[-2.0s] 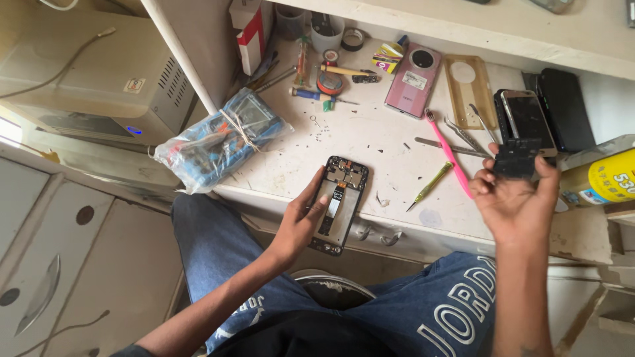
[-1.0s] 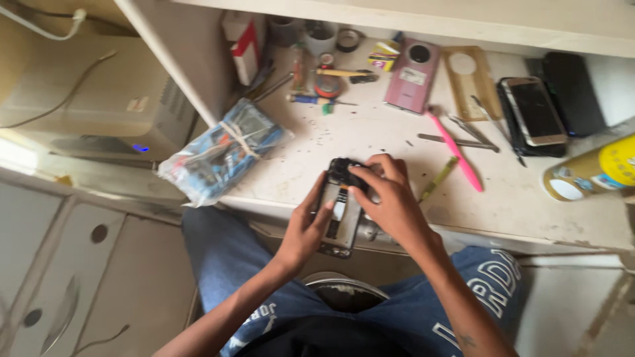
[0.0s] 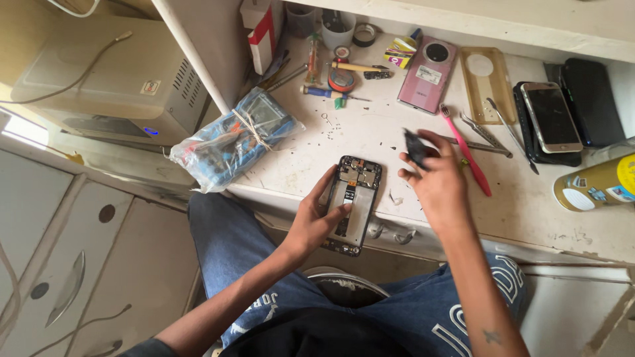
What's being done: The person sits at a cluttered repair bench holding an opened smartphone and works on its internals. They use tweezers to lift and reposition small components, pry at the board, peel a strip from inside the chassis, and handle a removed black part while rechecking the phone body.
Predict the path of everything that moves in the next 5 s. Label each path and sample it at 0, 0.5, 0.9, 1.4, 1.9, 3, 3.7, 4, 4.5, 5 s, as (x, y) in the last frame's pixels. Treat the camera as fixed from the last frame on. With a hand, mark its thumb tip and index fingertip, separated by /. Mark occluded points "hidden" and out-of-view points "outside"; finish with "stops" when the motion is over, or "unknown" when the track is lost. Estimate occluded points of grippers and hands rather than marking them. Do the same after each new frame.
black plastic motherboard cover: (417, 149) (417, 169) (420, 176) stops
right hand: (424, 160)/(419, 141) (429, 179)/(432, 144) (482, 162)/(482, 156) (393, 185)/(385, 173) (373, 209)/(359, 185) (371, 214)/(356, 186) (375, 210)/(360, 186) (380, 206)/(357, 186) (385, 204)/(363, 183) (376, 211)/(361, 185)

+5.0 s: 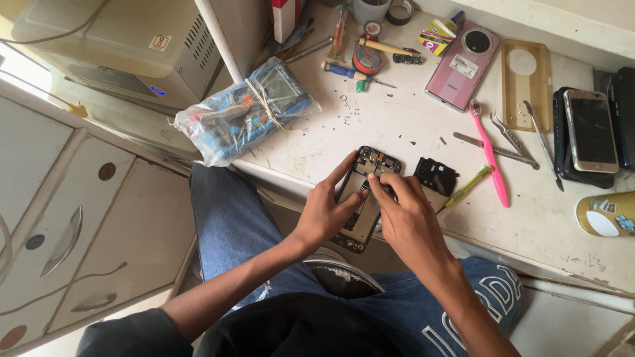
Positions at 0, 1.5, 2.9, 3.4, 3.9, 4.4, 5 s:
opened smartphone chassis: (364, 198) (364, 199) (376, 230) (376, 233) (375, 237) (376, 235) (369, 220)
left hand: (364, 195)/(352, 151) (365, 191)/(352, 154) (371, 220)/(367, 191) (370, 223)/(358, 205) (371, 224)/(354, 212) (371, 224)/(363, 206) (373, 215)/(365, 198)
right hand: (382, 203)/(370, 175) (397, 192)/(389, 174) (389, 221)/(386, 199) (386, 223)/(385, 203) (382, 227)/(383, 207) (388, 223)/(386, 200) (392, 220)/(382, 193)

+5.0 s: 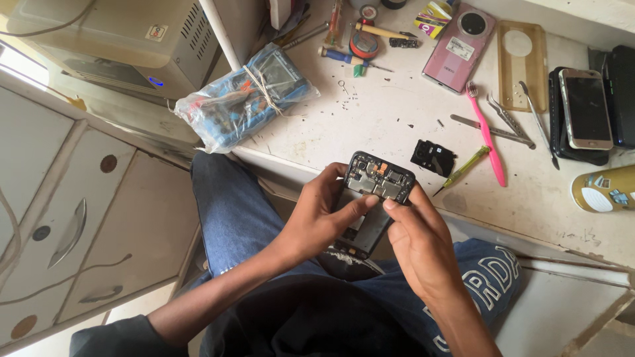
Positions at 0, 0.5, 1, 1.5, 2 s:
right hand: (392, 204)/(382, 177) (385, 204)/(376, 181) (387, 199)/(375, 183) (391, 199)/(380, 182) (396, 191)/(391, 176)

